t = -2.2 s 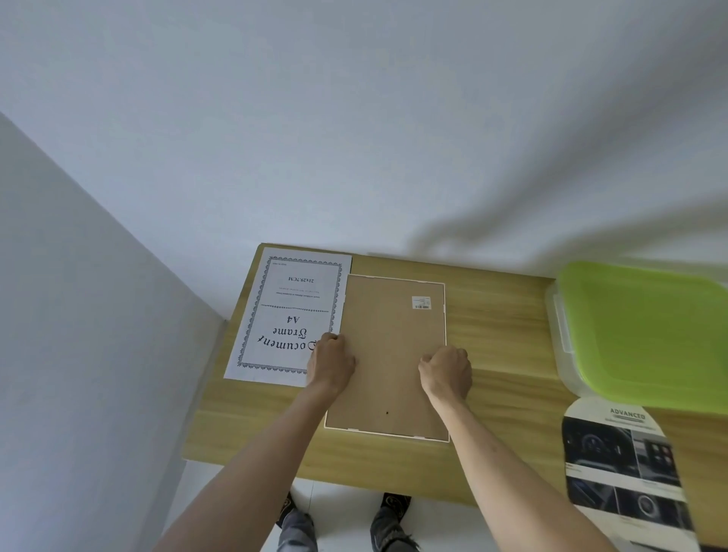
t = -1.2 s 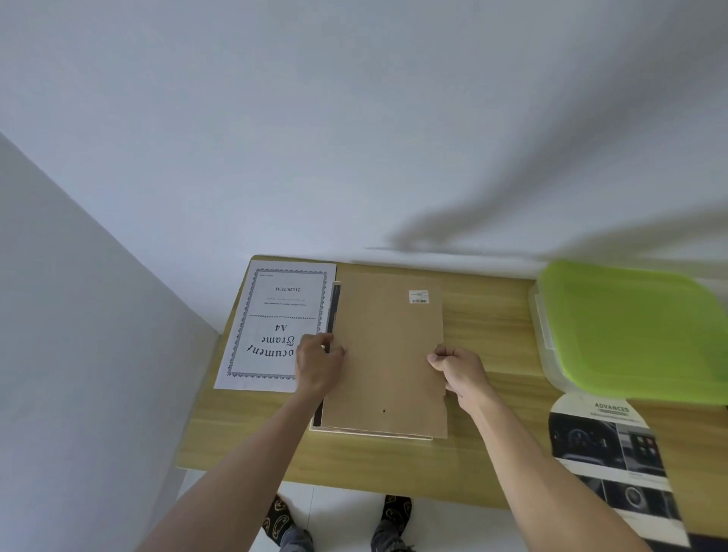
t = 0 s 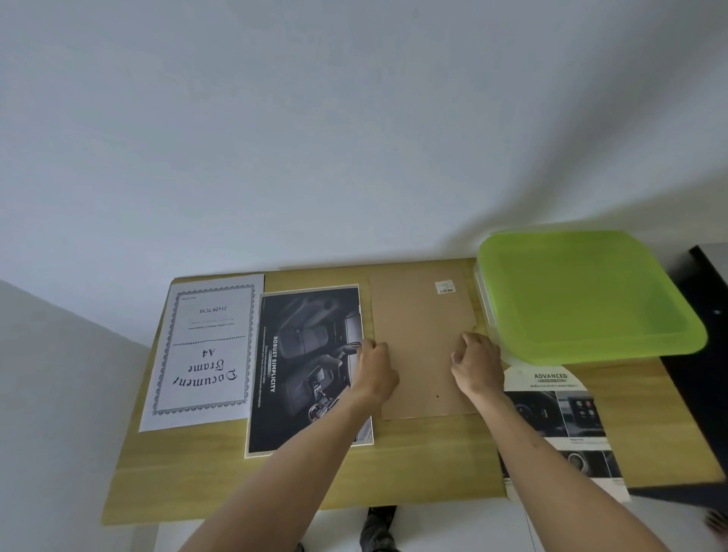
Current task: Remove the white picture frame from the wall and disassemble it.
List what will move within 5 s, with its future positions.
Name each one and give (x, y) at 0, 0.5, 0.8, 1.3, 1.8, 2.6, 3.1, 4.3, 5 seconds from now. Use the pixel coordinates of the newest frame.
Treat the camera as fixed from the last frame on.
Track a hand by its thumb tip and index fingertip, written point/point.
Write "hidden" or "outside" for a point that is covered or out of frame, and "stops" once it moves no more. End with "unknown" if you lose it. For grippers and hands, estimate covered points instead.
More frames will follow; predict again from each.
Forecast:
dark car interior print: (311, 368) (311, 368) (311, 368) (311, 368) (307, 370) (339, 348) (320, 407) (540, 443) (578, 434)
left hand: (382, 372)/(384, 360) (371, 361)/(372, 341) (319, 377)/(303, 343) (301, 423)/(260, 360) (298, 421)/(258, 360) (270, 398)/(256, 373) (213, 423)/(216, 385) (457, 455)/(470, 416) (571, 467)/(545, 409)
right hand: (459, 353)/(467, 334) (433, 351)/(441, 333) (363, 359)/(371, 339) (324, 383)/(357, 351) (329, 367)/(332, 357) (380, 377)/(378, 356) (384, 395)/(391, 360) (631, 476)/(632, 432) (654, 465)/(658, 418)

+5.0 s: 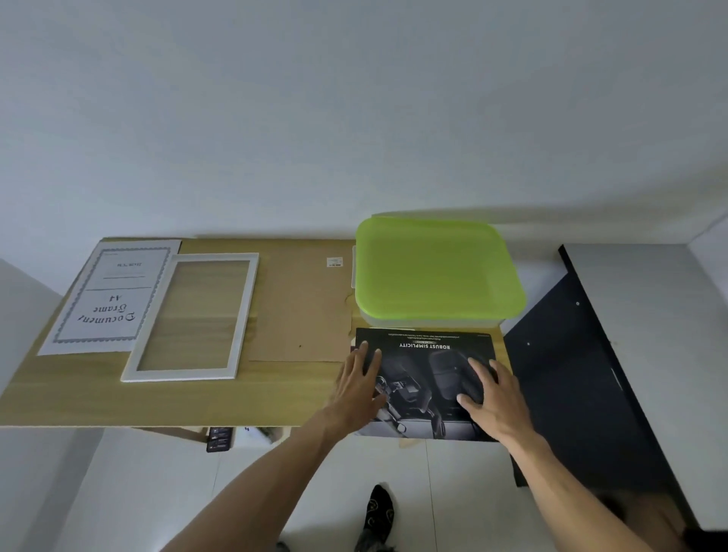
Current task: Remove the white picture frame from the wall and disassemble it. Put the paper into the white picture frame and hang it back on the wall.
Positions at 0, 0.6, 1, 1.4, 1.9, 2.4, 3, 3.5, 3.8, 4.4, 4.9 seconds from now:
dark car interior print: (425, 382) (411, 366) (415, 360) stops
"Document Frame A4" paper sheet: (114, 295) (114, 295) (114, 295) (114, 295) (114, 295) (114, 295) (98, 298) (51, 266) (19, 227) (72, 202) (139, 237)
left hand: (386, 392)/(375, 347) (375, 402)/(366, 359) (383, 389)/(379, 356) (322, 348)/(314, 326) (166, 314)/(164, 297) (85, 342)/(74, 307) (60, 336)/(67, 322) outside outside outside (56, 243)/(63, 215)
right hand: (460, 396)/(474, 360) (435, 375)/(440, 343) (445, 380)/(450, 355) (367, 347)/(372, 329) (199, 313)/(217, 296) (96, 340)/(108, 301) (104, 354)/(102, 324) (49, 257)/(45, 248) (22, 187)/outside (93, 181)/(114, 164) (153, 247)/(161, 209)

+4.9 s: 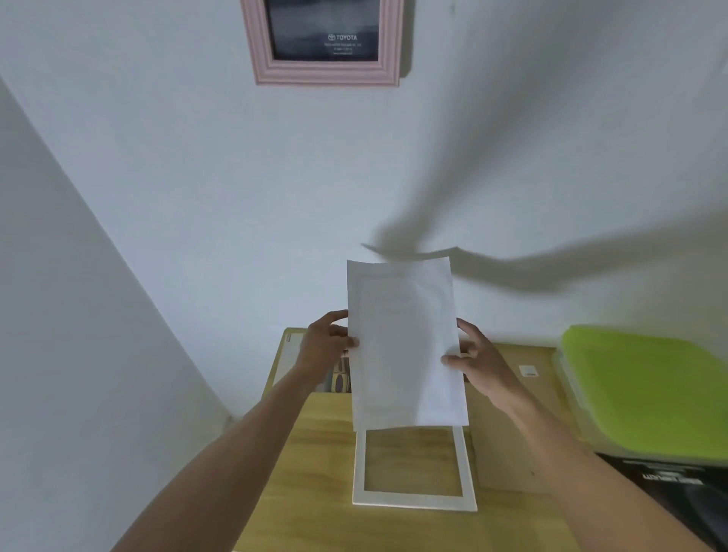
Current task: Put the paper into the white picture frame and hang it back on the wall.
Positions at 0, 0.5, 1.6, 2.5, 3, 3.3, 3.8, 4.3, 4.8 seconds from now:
large brown backing board: (518, 418) (518, 418) (518, 418) (518, 418) (518, 418) (518, 418) (520, 413) (520, 417) (461, 401)
"Document Frame A4" paper sheet: (405, 344) (413, 390) (410, 416) (410, 416) (412, 416) (430, 407) stops
left hand: (354, 347)/(354, 319) (362, 400)/(370, 353) (368, 428)/(359, 401) (353, 427)/(359, 402) (365, 416)/(362, 394) (439, 408)/(433, 388) (499, 441)/(476, 416) (484, 435)/(481, 420) (417, 432)/(421, 404)
right hand: (444, 360)/(448, 323) (454, 408)/(456, 376) (448, 434)/(453, 415) (448, 437)/(453, 418) (457, 434)/(463, 406) (517, 431)/(523, 408) (563, 453)/(570, 433) (565, 453)/(576, 438) (498, 441)/(505, 410)

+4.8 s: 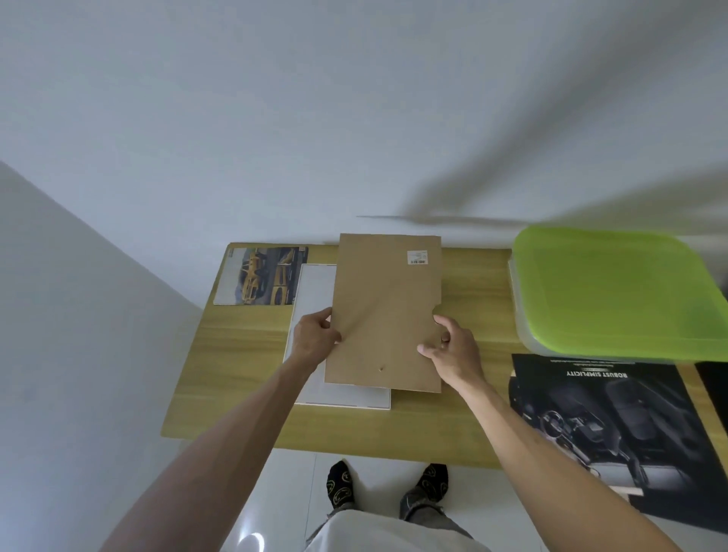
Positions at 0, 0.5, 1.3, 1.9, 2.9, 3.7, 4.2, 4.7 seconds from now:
large white picture frame: (339, 336) (339, 336) (339, 336) (339, 336) (339, 336) (340, 333) (351, 296) (446, 233)
large brown backing board: (387, 311) (336, 326) (339, 333) (339, 334) (337, 333) (339, 333) (352, 296) hidden
left hand: (335, 342)/(345, 315) (286, 364)/(283, 326) (293, 368)/(294, 339) (297, 368)/(302, 301) (314, 356)/(308, 286) (293, 321)/(283, 299) (306, 289)/(306, 271) (395, 301)/(402, 292)
right hand: (418, 347)/(433, 318) (366, 363)/(382, 335) (369, 369)/(384, 344) (371, 367)/(380, 310) (368, 366)/(369, 287) (383, 334)/(397, 319) (403, 297)/(430, 269) (425, 218)/(465, 188)

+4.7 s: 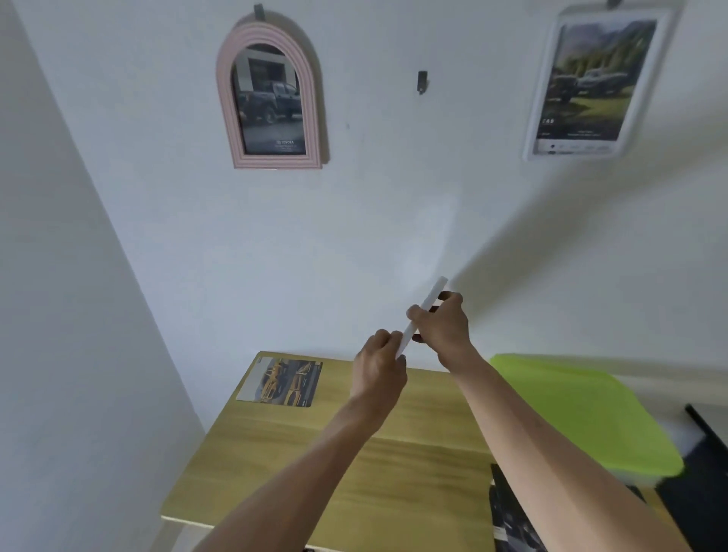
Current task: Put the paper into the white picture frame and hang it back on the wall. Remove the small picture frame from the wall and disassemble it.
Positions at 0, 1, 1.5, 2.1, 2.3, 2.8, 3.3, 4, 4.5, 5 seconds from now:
large white picture frame: (421, 319) (421, 216) (410, 176) (409, 169) stops
"Document Frame A4" paper sheet: hidden (421, 218) (411, 177) (410, 170) stops
left hand: (391, 360)/(395, 354) (369, 179)/(366, 174) (360, 140)/(357, 132) (361, 141)/(357, 130) (364, 133)/(360, 128) (366, 133)/(364, 129) (367, 135)/(366, 123) (367, 132)/(356, 124) (402, 106)/(387, 82) (529, 107)/(515, 80)
right hand: (409, 309)/(431, 298) (485, 169)/(480, 149) (462, 123)/(476, 93) (460, 130)/(470, 104) (463, 124)/(469, 108) (466, 124)/(473, 107) (467, 124)/(472, 106) (469, 126)/(486, 106) (515, 102)/(532, 78) (625, 83)/(659, 54)

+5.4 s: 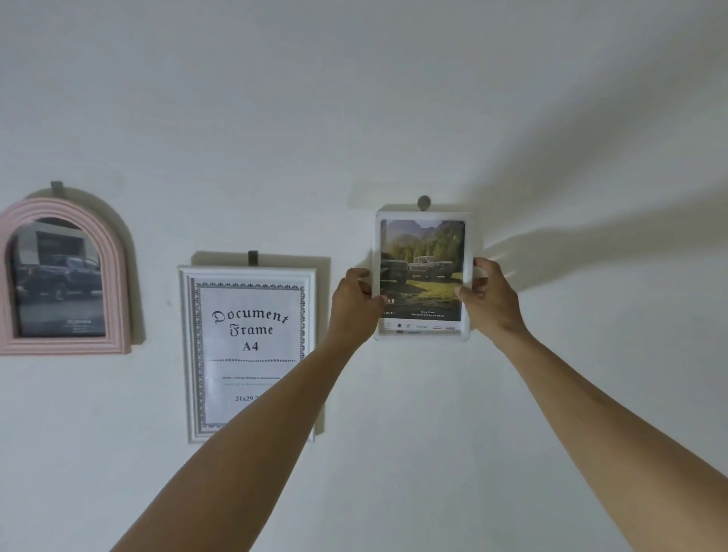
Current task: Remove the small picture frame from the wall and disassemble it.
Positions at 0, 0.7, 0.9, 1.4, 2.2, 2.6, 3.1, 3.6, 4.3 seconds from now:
small white frame with truck photo: (423, 274) (384, 309) (335, 352) outside outside outside outside outside outside
left hand: (386, 296)/(368, 275) (338, 322)/(328, 307) (285, 359)/(282, 346) outside outside outside outside outside outside
right hand: (456, 286)/(469, 262) (426, 322)/(436, 290) (378, 363)/(391, 330) outside/(267, 527) outside outside outside outside outside

